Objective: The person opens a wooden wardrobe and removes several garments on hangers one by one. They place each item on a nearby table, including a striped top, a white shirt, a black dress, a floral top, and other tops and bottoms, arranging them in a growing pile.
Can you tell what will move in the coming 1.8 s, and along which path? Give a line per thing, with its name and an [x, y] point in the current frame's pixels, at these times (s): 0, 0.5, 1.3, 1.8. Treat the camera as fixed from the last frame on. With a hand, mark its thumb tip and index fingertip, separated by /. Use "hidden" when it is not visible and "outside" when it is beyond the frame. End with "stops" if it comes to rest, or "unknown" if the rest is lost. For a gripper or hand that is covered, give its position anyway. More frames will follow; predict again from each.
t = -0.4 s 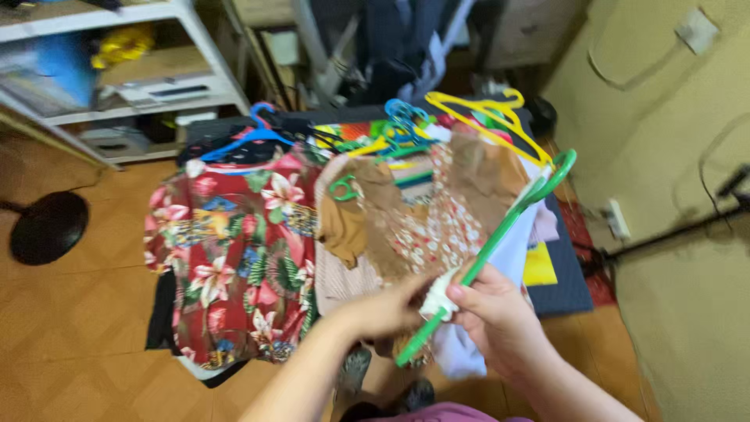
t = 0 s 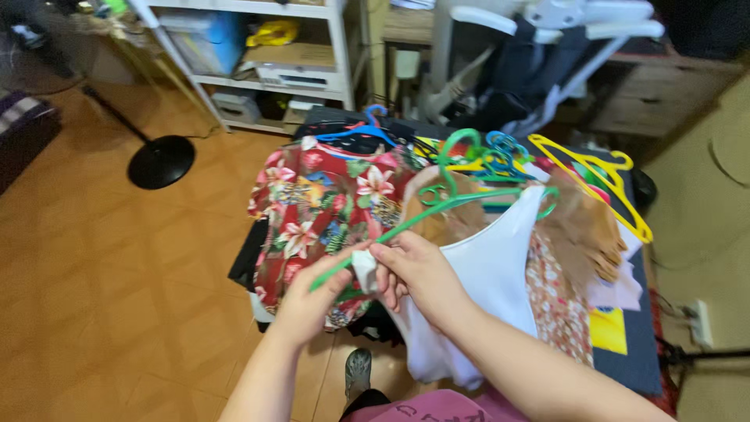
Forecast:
white top on green hanger: [478, 275] [318, 270] [301, 209] [325, 210]
left hand: [351, 275]/[363, 250] [178, 225]/[213, 213] [238, 271]/[247, 271] [249, 233]/[259, 240]
right hand: [378, 252]/[381, 260] [375, 203]/[383, 198] [376, 134]/[381, 142] [398, 135]/[401, 131]

